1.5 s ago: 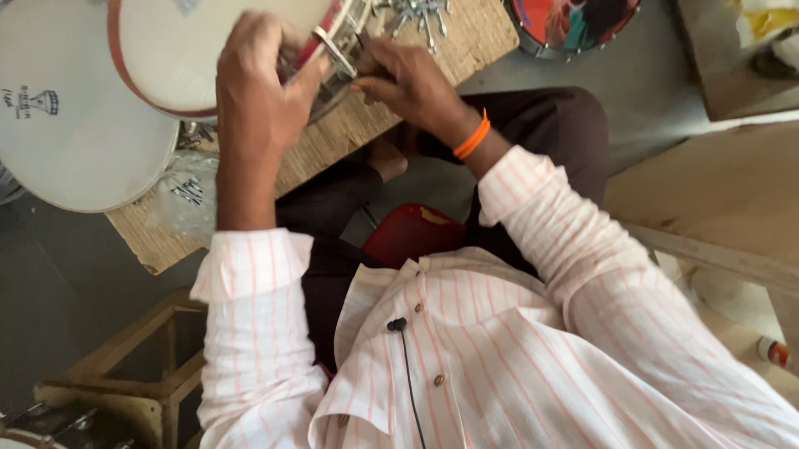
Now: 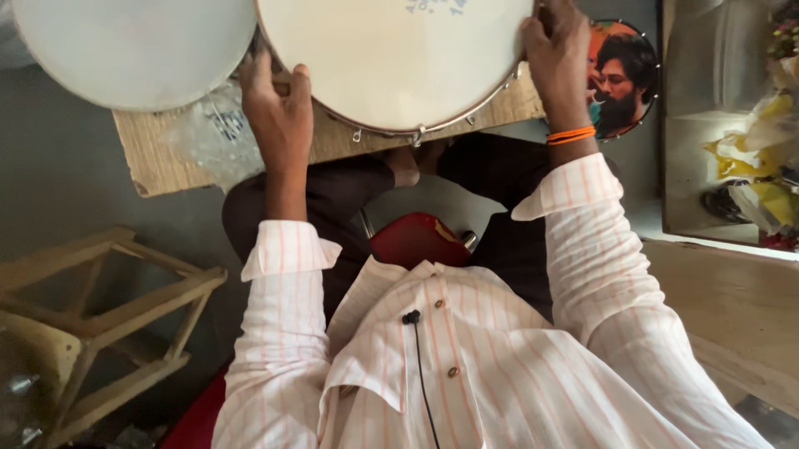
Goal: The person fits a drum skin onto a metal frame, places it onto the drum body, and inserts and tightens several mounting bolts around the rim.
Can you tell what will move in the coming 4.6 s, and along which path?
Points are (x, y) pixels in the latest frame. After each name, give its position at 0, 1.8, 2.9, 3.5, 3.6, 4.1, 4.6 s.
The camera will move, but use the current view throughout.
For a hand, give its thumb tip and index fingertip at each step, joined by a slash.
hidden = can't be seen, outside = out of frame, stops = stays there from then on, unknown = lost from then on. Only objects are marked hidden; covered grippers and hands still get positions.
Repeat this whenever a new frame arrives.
metal snare drum with white skin and red rim: (393, 44) (389, 4) outside (396, 6) (397, 4) (394, 13) (394, 13)
left hand: (297, 71)/(271, 47) (261, 18)/outside (263, 24)/(254, 42) (256, 22)/(251, 47) (254, 29)/(246, 40) (285, 108)/(270, 78) (264, 151)/(256, 137)
right hand: (532, 19)/(534, 18) outside outside outside outside (504, 79)/(512, 61) (517, 58)/(525, 47)

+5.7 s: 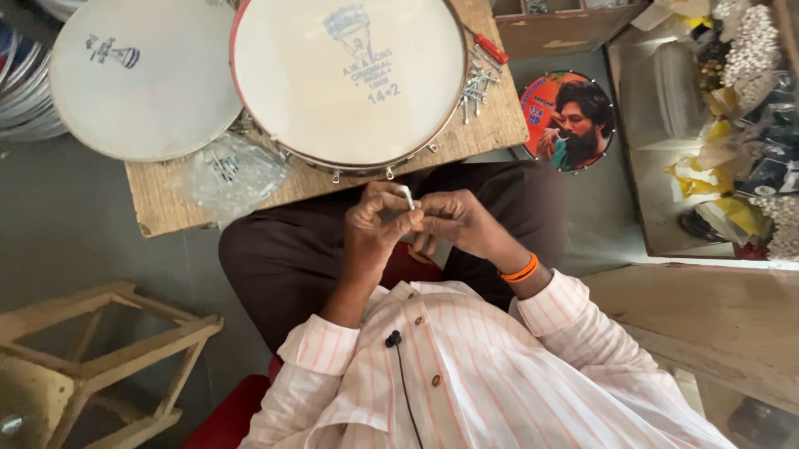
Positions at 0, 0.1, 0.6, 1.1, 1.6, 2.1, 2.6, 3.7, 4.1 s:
silver hook-shaped tension rod: (408, 198) (406, 205) (401, 219) (398, 228) (400, 229) (400, 230) (389, 223) (370, 216) hidden
left hand: (418, 215)/(412, 211) (415, 219)/(413, 217) (417, 232)/(412, 221) (400, 236)/(407, 225) (410, 241)/(418, 233) (410, 237)/(410, 235) (408, 228)/(399, 232) (374, 210)/(371, 220) (402, 175)/(392, 150)
right hand: (417, 224)/(412, 224) (419, 233)/(416, 236) (419, 253)/(417, 254) (419, 249)/(417, 258) (426, 247)/(420, 259) (425, 250)/(425, 262) (419, 248)/(420, 263) (421, 232)/(419, 244) (437, 162)/(432, 179)

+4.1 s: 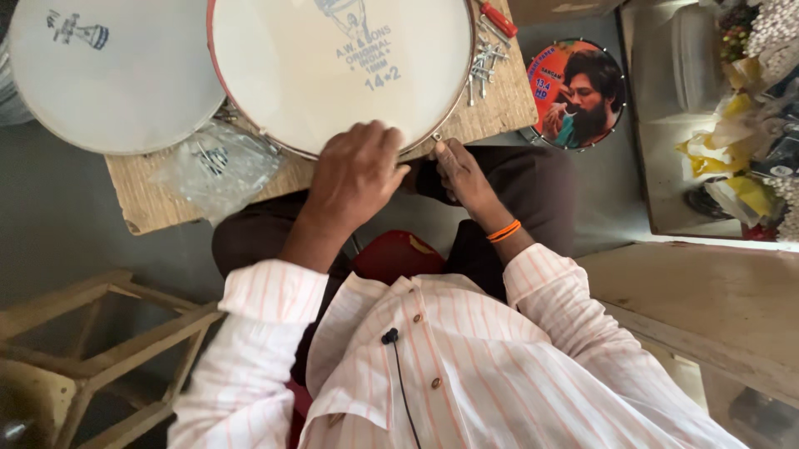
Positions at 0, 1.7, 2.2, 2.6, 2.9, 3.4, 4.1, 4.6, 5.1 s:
metal snare drum with white skin and red rim: (341, 60) outside (363, 0) outside outside (351, 36) outside outside outside
silver hook-shaped tension rod: hidden hidden hidden hidden hidden hidden (218, 43) (242, 5) outside
left hand: (401, 165)/(391, 139) outside outside (344, 43)/(314, 43) (338, 8)/(326, 28) (346, 22)/(336, 56) (214, 27)/outside outside outside

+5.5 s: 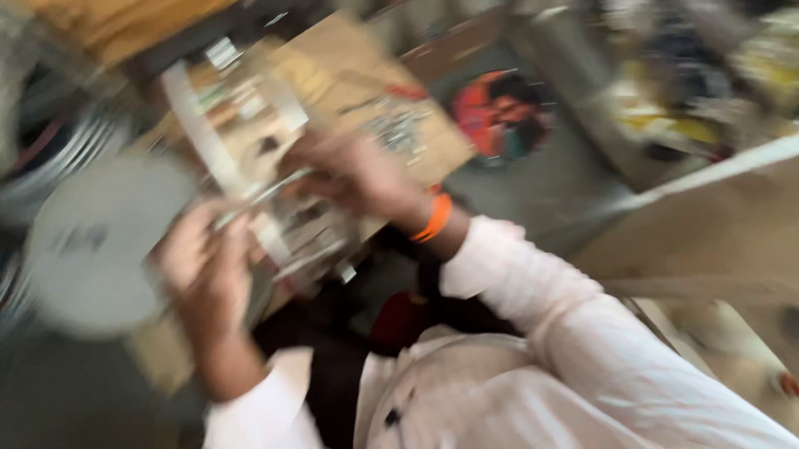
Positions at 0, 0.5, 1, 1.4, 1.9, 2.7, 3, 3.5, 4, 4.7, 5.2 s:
metal snare drum with white skin and red rim: (262, 168) (260, 174) (252, 182) (258, 185) (253, 189) (246, 196) (243, 202) (246, 200) (236, 206) (237, 209) (226, 221)
silver hook-shaped tension rod: (250, 203) (249, 193) (244, 196) (239, 196) (231, 200) (209, 202) (205, 202) (203, 199) (191, 206) stops
small silver bolt: hidden hidden hidden hidden hidden hidden (268, 161) (287, 155) (243, 178) (242, 184) (230, 188)
left hand: (236, 225)/(240, 211) (229, 217)/(217, 202) (225, 213)/(211, 197) (217, 213)/(195, 199) (250, 230)/(194, 208) (228, 234)/(175, 223) (229, 233)/(172, 220) (224, 232)/(171, 217) (213, 236)/(158, 224) (207, 232)/(151, 219) (190, 213)/(161, 204)
right hand: (294, 193)/(283, 171) (277, 187)/(277, 168) (275, 200)/(270, 173) (275, 194)/(271, 170) (272, 196)/(269, 171) (338, 146)/(332, 144) (271, 164)/(261, 152) (289, 161)/(287, 145) (249, 181)/(242, 171) (244, 185)/(239, 178) (240, 187)/(227, 172)

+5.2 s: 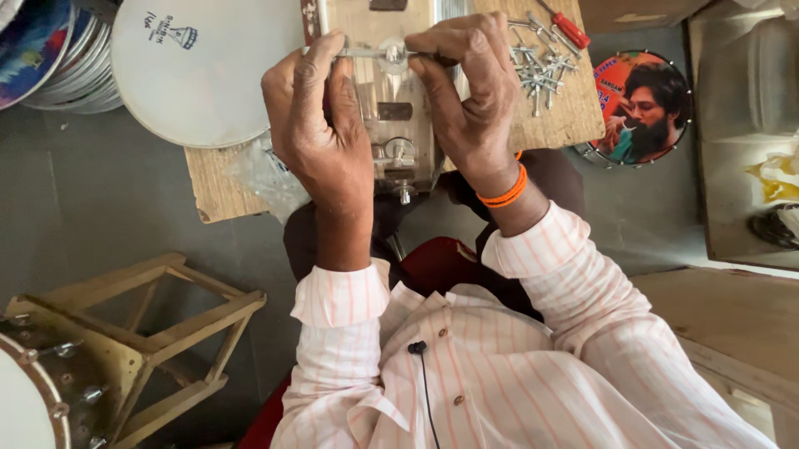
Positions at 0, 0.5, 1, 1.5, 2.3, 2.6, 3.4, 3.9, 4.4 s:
metal snare drum with white skin and red rim: (385, 90) (386, 92) (388, 94) (384, 94) (382, 92) (376, 91) (364, 84) (365, 80) (365, 75)
silver hook-shaped tension rod: (358, 52) (358, 53) (358, 54) (352, 53) (348, 49) (335, 47) (322, 41) (326, 36) (327, 35)
small silver bolt: (412, 54) (409, 58) (404, 58) (402, 59) (395, 58) (390, 53) (376, 44) (382, 48) (384, 47)
left hand: (345, 64)/(333, 36) (345, 64)/(336, 39) (343, 58)/(334, 38) (337, 59)/(327, 38) (334, 61)/(323, 36) (346, 68)/(284, 30) (410, 100)/(265, 38) (406, 91)/(278, 31) (403, 90)/(276, 26)
right hand: (412, 59)/(433, 31) (411, 62)/(414, 47) (401, 61)/(409, 44) (408, 69)/(404, 43) (406, 66)/(400, 43) (397, 57)/(404, 46) (388, 50)/(390, 48) (391, 58)/(393, 42) (399, 53)/(392, 37)

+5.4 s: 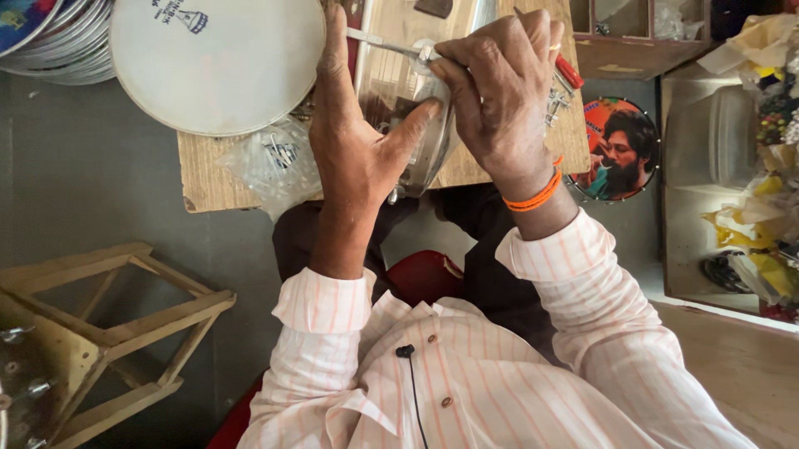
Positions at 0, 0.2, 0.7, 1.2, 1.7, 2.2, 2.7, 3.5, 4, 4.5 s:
metal snare drum with white skin and red rim: (409, 81) (405, 81) (416, 81) (439, 71) (433, 57) (429, 59) (428, 58) stops
silver hook-shaped tension rod: (381, 41) (375, 42) (382, 49) (368, 8) outside stops
small silver bolt: (434, 54) (430, 56) (443, 60) outside outside outside outside outside stops
left hand: (438, 105)/(332, 23) (439, 103)/(330, 25) (391, 89)/(328, 18) (334, 27)/(335, 12) outside outside outside outside outside outside
right hand: (437, 60)/(444, 48) (428, 74)/(442, 49) (449, 65)/(447, 50) outside outside outside outside outside outside outside

